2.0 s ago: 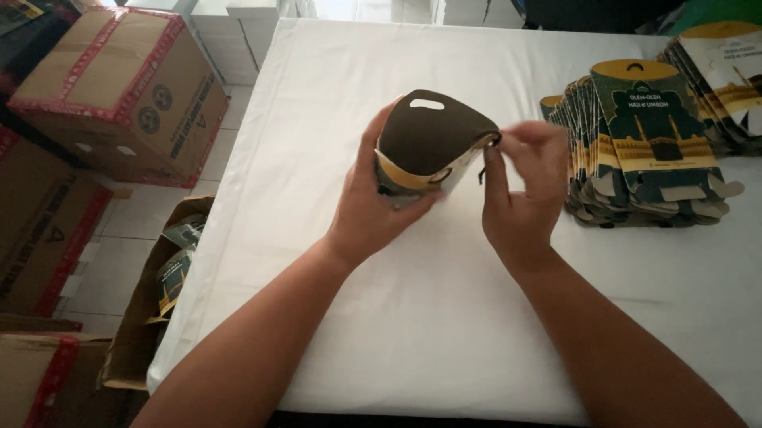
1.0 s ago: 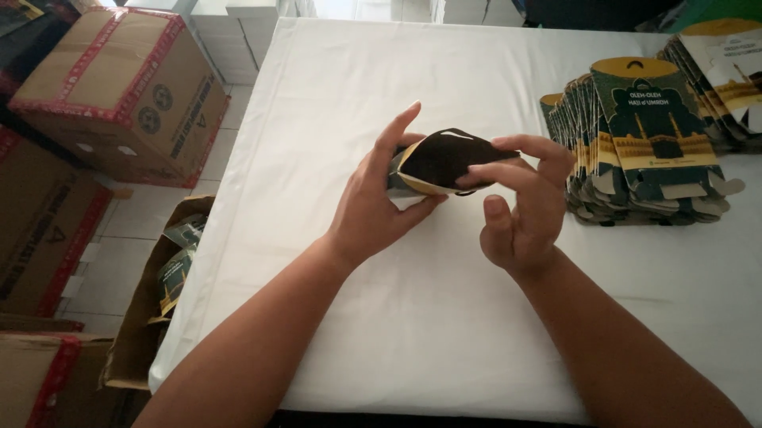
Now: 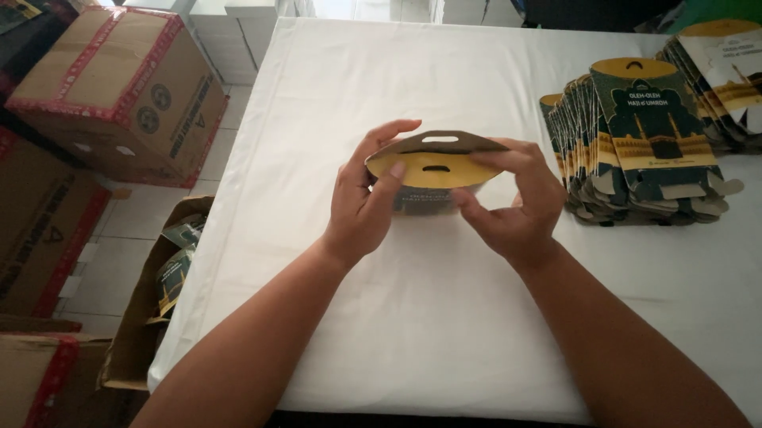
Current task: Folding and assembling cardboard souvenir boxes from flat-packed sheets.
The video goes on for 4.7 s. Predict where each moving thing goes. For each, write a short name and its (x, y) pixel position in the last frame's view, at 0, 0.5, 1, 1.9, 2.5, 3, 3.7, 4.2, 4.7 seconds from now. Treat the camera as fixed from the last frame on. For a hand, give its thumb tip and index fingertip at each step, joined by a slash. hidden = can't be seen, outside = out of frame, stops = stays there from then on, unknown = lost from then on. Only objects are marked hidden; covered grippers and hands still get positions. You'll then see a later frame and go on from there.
green and gold souvenir box: (433, 174) (436, 171) (431, 180) (432, 176) (426, 143) (399, 142) (71, 184) hidden hidden
left hand: (395, 168)/(413, 128) (405, 171)/(399, 132) (428, 177)/(401, 178) (422, 168)/(405, 160) (406, 175)/(368, 109) (379, 193)/(350, 121) (5, 233)/(7, 222) (112, 243)/(104, 226) (426, 181)/(411, 134)
right hand: (451, 194)/(475, 158) (448, 187)/(499, 130) (427, 194)/(438, 151) (475, 170)/(477, 148) (453, 148)/(450, 148) (406, 213)/(428, 180) (419, 214)/(415, 182) (421, 221)/(418, 185) (434, 183)/(441, 174)

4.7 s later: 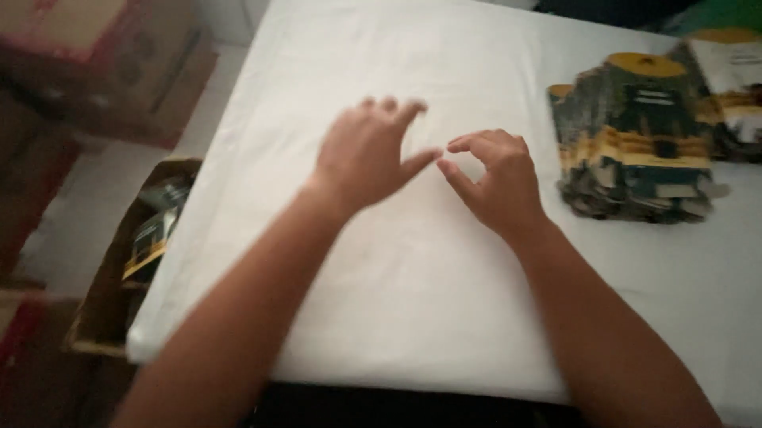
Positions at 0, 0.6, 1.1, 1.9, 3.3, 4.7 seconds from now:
green and gold souvenir box: (658, 122) (658, 122) (655, 115) (477, 127) (498, 111) (487, 124)
left hand: (434, 157)/(423, 108) (445, 193)/(441, 150) (437, 188)/(434, 145) (360, 82)/(430, 122) (477, 171)/(455, 86) (446, 156)/(467, 133)
right hand: (440, 159)/(448, 152) (614, 119)/(675, 104) (611, 127)/(671, 110) (482, 109)/(489, 86) (543, 127)/(531, 74) (498, 149)/(498, 107)

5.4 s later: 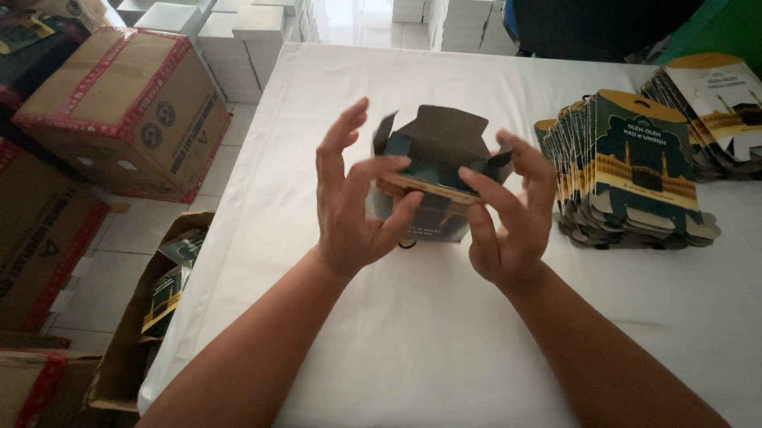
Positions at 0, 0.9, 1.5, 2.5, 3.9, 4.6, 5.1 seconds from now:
green and gold souvenir box: (433, 178) (441, 187) (435, 170) (447, 181) (445, 171) stops
left hand: (416, 190)/(401, 163) (438, 239)/(437, 209) (399, 181)/(372, 118) (445, 239)/(457, 222) (413, 190)/(414, 161) (419, 195)/(418, 164) (423, 194)/(415, 161)
right hand: (482, 198)/(467, 178) (438, 230)/(446, 209) (458, 200)/(493, 185) (464, 224)/(477, 200) (484, 182)/(495, 157) (496, 166)/(496, 166) (489, 171)/(496, 172)

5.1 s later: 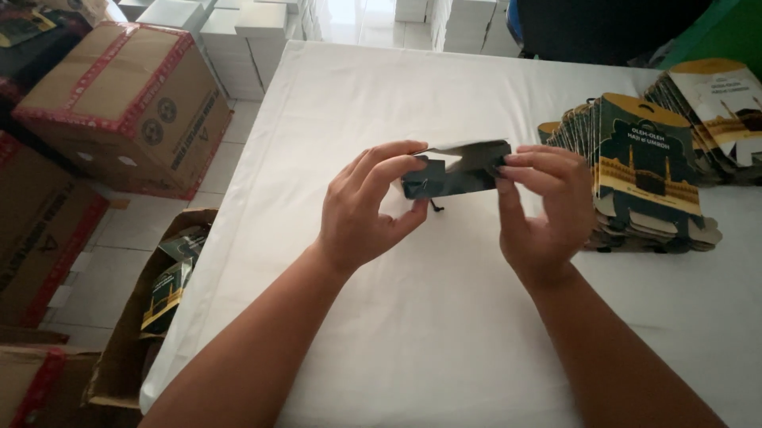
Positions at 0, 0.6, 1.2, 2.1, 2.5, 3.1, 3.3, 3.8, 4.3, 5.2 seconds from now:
green and gold souvenir box: (455, 170) (465, 187) (467, 186) (440, 193) (436, 193) (440, 159) (438, 163) (442, 164) (453, 185) (459, 192)
left hand: (429, 195)/(424, 162) (440, 207)/(451, 179) (444, 215)/(440, 192) (443, 209)/(444, 194) (449, 218)/(446, 196) (428, 183)/(420, 160) (417, 172)/(411, 157) (413, 177)/(382, 136) (467, 244)/(448, 177) (447, 238)/(442, 195)
right hand: (497, 173)/(504, 174) (450, 200)/(467, 189) (460, 191)/(474, 206) (459, 207)/(450, 182) (451, 200)/(446, 183) (468, 185)/(484, 152) (468, 185)/(485, 157) (438, 212)/(477, 175) (486, 228)/(475, 185) (458, 199)/(489, 153)

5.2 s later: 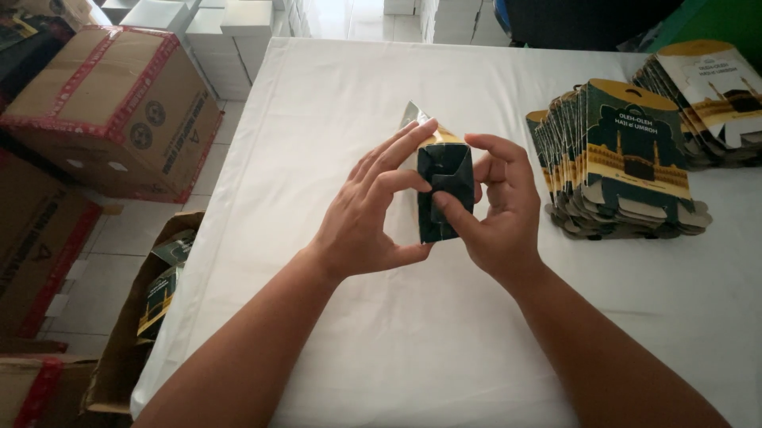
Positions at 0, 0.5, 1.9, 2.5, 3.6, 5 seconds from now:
green and gold souvenir box: (441, 185) (440, 185) (433, 175) (427, 172) (430, 184) (417, 180)
left hand: (432, 233)/(423, 189) (435, 230)/(424, 189) (443, 223)/(419, 175) (432, 228)/(374, 113) (414, 204)/(416, 160) (437, 225)/(382, 110)
right hand: (440, 193)/(469, 144) (445, 191)/(470, 145) (447, 192)/(461, 146) (442, 195)/(455, 152) (430, 209)/(453, 168) (480, 183)/(446, 164)

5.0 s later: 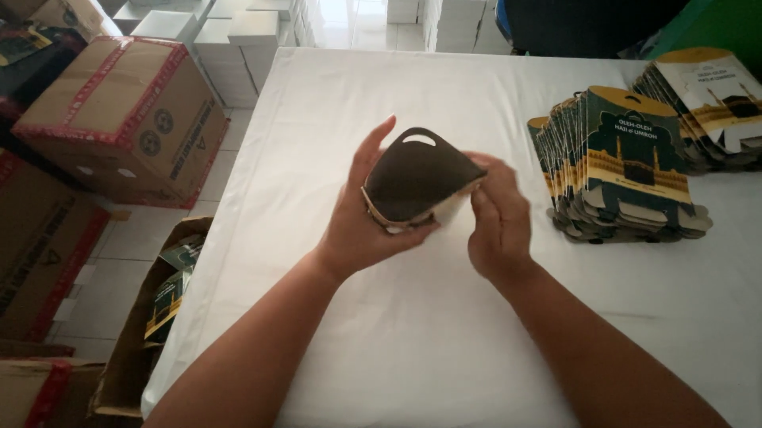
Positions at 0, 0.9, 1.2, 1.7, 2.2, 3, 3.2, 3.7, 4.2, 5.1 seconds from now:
green and gold souvenir box: (421, 184) (429, 203) (419, 197) (420, 195) (417, 205) (419, 210) (420, 212) (415, 174) (407, 176) hidden
left hand: (441, 228)/(387, 117) (446, 247)/(419, 150) (404, 197)/(416, 154) (391, 185)/(416, 157) (392, 195)/(391, 175) (410, 191)/(387, 201) (406, 191)/(383, 201) (397, 181)/(369, 128) (397, 217)/(370, 147) (301, 87)/(293, 74)
right hand: (482, 188)/(449, 169) (473, 215)/(484, 202) (460, 188)/(469, 187) (439, 208)/(458, 184) (448, 199)/(469, 175) (491, 209)/(471, 183) (483, 208)/(469, 185) (442, 182)/(442, 153) (451, 182)/(438, 184) (597, 219)/(596, 212)

